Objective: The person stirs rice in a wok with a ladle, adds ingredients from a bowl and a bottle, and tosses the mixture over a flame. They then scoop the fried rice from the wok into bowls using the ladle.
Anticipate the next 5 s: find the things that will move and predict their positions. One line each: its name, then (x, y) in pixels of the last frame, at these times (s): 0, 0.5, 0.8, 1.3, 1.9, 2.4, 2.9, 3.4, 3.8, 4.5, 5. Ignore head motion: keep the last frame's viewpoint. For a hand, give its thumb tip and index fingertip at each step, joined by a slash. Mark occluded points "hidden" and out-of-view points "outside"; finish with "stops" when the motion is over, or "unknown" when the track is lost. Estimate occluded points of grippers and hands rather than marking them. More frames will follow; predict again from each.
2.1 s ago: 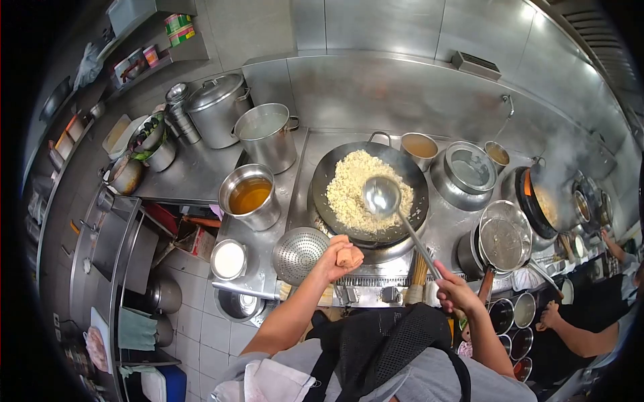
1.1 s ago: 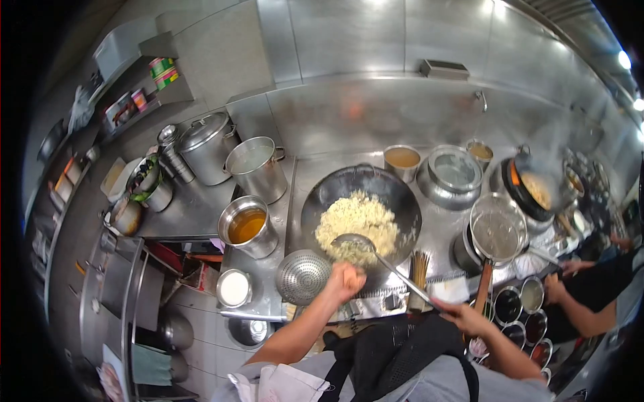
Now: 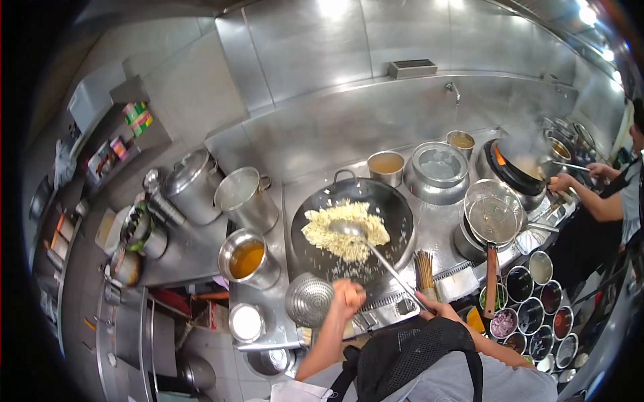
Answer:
black wok with fried rice: (352, 234) (352, 223) (351, 221) (352, 220) (356, 227) (356, 241) (360, 227) (356, 224) (355, 221) (353, 221) (355, 233)
long steel ladle: (347, 229) (341, 211) (336, 213) (359, 221) (331, 235) (354, 231) (369, 251) (342, 182) (344, 201) (361, 217) (353, 259)
folded orange cloth: (353, 294) (355, 277) (355, 275) (356, 275) (360, 283) (362, 321) (354, 286) (352, 277) (353, 277) (351, 276) (359, 298)
left hand: (350, 282)/(350, 280) (349, 259)/(356, 264) (351, 262)/(353, 262) (353, 263)/(353, 262) (353, 271)/(353, 272) (360, 302)/(362, 301) (350, 275)/(351, 276) (348, 264)/(347, 262) (349, 265)/(348, 264) (346, 261)/(349, 264) (354, 279)/(354, 279)
right hand: (422, 310)/(418, 288) (397, 262)/(393, 245) (402, 264)/(395, 250) (425, 265)/(417, 252) (415, 294)/(406, 277) (432, 296)/(420, 279) (447, 300)/(435, 285) (432, 285)/(424, 261) (402, 252)/(394, 237) (439, 265)/(429, 252) (456, 309)/(445, 292)

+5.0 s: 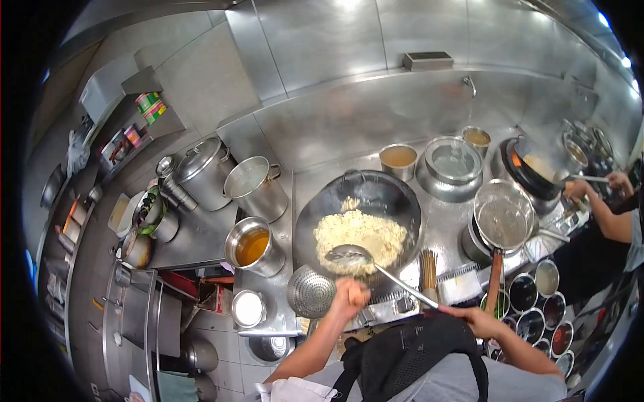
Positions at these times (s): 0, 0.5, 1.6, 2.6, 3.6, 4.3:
long steel ladle: (349, 256) (357, 249) (373, 189) (352, 209) (358, 214) (361, 239)
folded orange cloth: (356, 293) (350, 289) (340, 303) (315, 318) (356, 275) (346, 290)
left hand: (352, 275)/(353, 274) (346, 279)/(347, 279) (338, 289)/(347, 290) (317, 312)/(319, 308) (352, 264)/(352, 267) (346, 284)/(351, 287)
right hand: (449, 317)/(439, 299) (446, 325)/(437, 305) (418, 284)/(418, 266) (408, 257)/(398, 243) (414, 297)/(410, 276) (426, 327)/(424, 305)

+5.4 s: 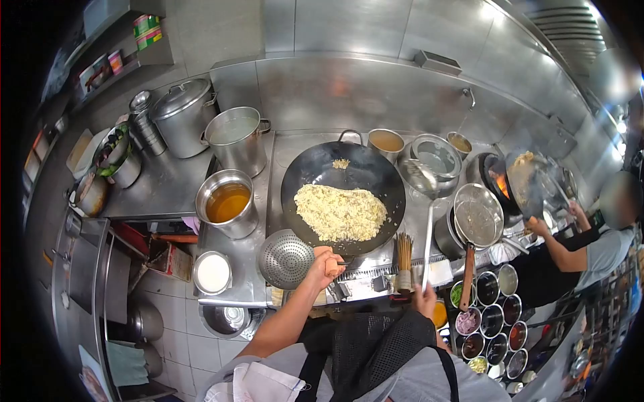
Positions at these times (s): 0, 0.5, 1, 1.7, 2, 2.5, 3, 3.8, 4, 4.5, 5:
long steel ladle: (420, 178) (426, 222) stops
bamboo wok brush: (404, 262) (404, 262) (404, 262) (410, 255) (400, 281) (397, 172) (383, 174) (357, 145) (418, 185) (406, 269) (397, 263)
folded orange cloth: (329, 263) (332, 260) (330, 259) (337, 242) (338, 242) (336, 242) (332, 238) (336, 241) (339, 241) (339, 246) (359, 345)
left hand: (333, 250)/(335, 254) (334, 247)/(338, 249) (334, 250)/(337, 250) (337, 225)/(343, 232) (336, 226)/(342, 233) (336, 229)/(340, 232) (332, 227)/(337, 232) (337, 228)/(339, 230) (340, 230)/(340, 231) (344, 229)/(346, 233) (368, 335)/(369, 338)
right hand: (416, 284)/(417, 279) (415, 307)/(415, 299) (401, 306)/(404, 301) (407, 283)/(421, 265) (402, 300)/(414, 283) (415, 185)/(410, 168) (394, 179)/(385, 164) (367, 145)/(369, 137) (411, 208)/(422, 194) (418, 305)/(430, 294) outside

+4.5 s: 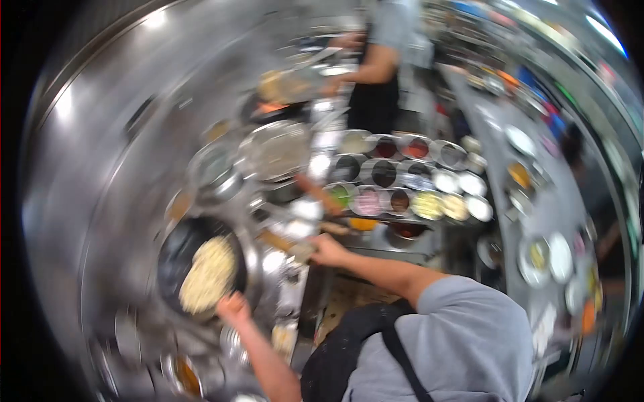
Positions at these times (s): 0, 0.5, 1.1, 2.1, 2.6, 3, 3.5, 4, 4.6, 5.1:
small steel bowl: (536, 257) (536, 257) (528, 209) (152, 268) (261, 266) (505, 212) (542, 217) stops
seasoning bottle: hidden (470, 145) (470, 145) (470, 145) (470, 145) (470, 145) (470, 145) (469, 144) (484, 92) (303, 158)
folded orange cloth: (234, 305) (337, 321) (367, 351) outside hidden hidden hidden hidden hidden (336, 379)
left hand: (220, 294)/(224, 294) (327, 311)/(332, 310) (375, 344)/(372, 345) outside (301, 361)/(304, 367) (324, 318)/(322, 325) (376, 290)/(373, 298) (391, 290)/(388, 298) (383, 335)/(381, 342) (337, 370)/(338, 376)
right hand: (313, 255)/(308, 239) (529, 244)/(531, 238) (525, 227)/(528, 225) (161, 256)/(163, 259) (275, 255)/(280, 260) (515, 217)/(513, 219) (547, 197)/(552, 193) (470, 145)/(474, 135) (478, 100)/(477, 88) (301, 176)/(290, 155)

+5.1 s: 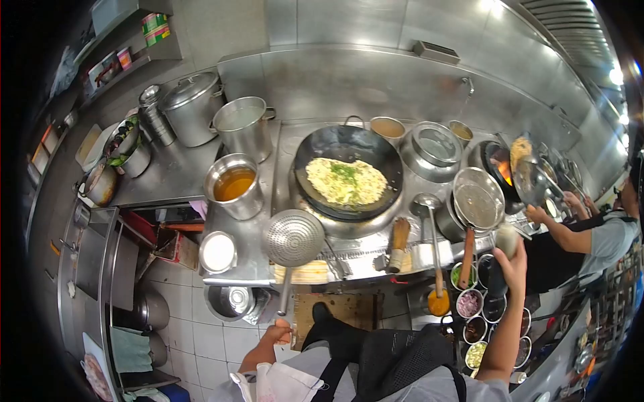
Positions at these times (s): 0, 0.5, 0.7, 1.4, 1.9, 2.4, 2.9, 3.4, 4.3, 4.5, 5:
black wok with fried rice: (348, 171) (348, 171) (348, 171) (348, 171) (348, 171) (348, 171) (348, 171) (348, 171) (348, 172) (346, 183) (344, 187)
long steel ladle: (425, 205) (425, 205) (425, 205) (425, 205) (425, 205) (425, 205) (425, 205) (425, 205) (377, 169) (340, 202) (343, 178)
seasoning bottle: (506, 241) (369, 197) (378, 184) (481, 280) (556, 357) hidden hidden hidden hidden hidden hidden
folded orange cloth: (282, 328) (257, 352) (262, 352) hidden hidden (322, 351) (321, 343) (283, 284) (345, 217) (350, 237) (340, 248)
left hand: (293, 328)/(285, 329) (267, 341)/(265, 344) (272, 337)/(271, 341) (329, 321)/(322, 321) (385, 342)/(376, 340) (336, 351)/(326, 348) (331, 340)/(328, 337) (290, 282)/(291, 277) (344, 201)/(347, 204) (350, 216)/(350, 217) (342, 233)/(343, 234)
right hand: (497, 250)/(508, 231) (369, 209)/(376, 189) (377, 198)/(384, 179) (477, 292)/(492, 267) (553, 356)/(566, 353) (543, 356)/(550, 356) (403, 291)/(396, 294) (405, 283)/(401, 285) (416, 267)/(416, 257) (421, 280)/(417, 261) (414, 258)/(412, 238)

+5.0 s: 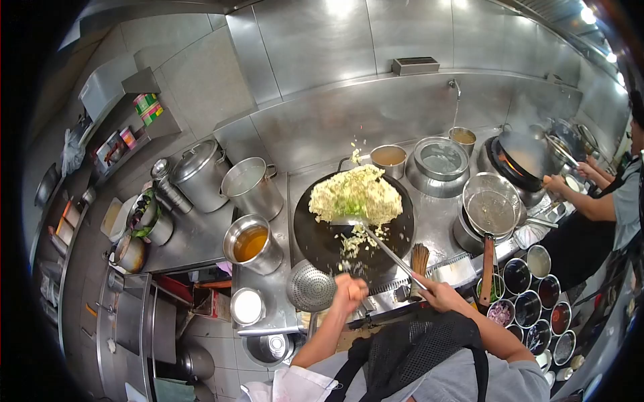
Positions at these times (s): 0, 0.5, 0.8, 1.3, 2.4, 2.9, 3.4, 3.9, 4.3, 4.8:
black wok with fried rice: (354, 227) (351, 225) (351, 230) (353, 226) (355, 209) (356, 212) (357, 218) (353, 219) (353, 223) (352, 229)
long steel ladle: (348, 221) (354, 218) (351, 249) (353, 225) (366, 169) (356, 225) (354, 238) (352, 251) (346, 225) (348, 217)
folded orange cloth: (354, 289) (358, 292) (349, 281) (353, 288) (356, 257) (356, 260) (359, 274) (347, 273) (346, 282) (354, 296)
left hand: (353, 275)/(355, 276) (354, 277)/(360, 279) (347, 267)/(350, 268) (351, 276)/(352, 275) (353, 240)/(358, 247) (354, 247)/(359, 250) (354, 264)/(357, 265) (343, 255)/(345, 258) (344, 268)/(346, 269) (352, 276)/(359, 279)
right hand: (421, 289)/(415, 271) (422, 282)/(416, 265) (439, 303)/(430, 286) (434, 288)/(427, 270) (406, 225)/(405, 209) (431, 274)/(422, 255) (428, 291)/(422, 272) (433, 313)/(426, 294) (415, 298)/(411, 278) (412, 285)/(407, 268)

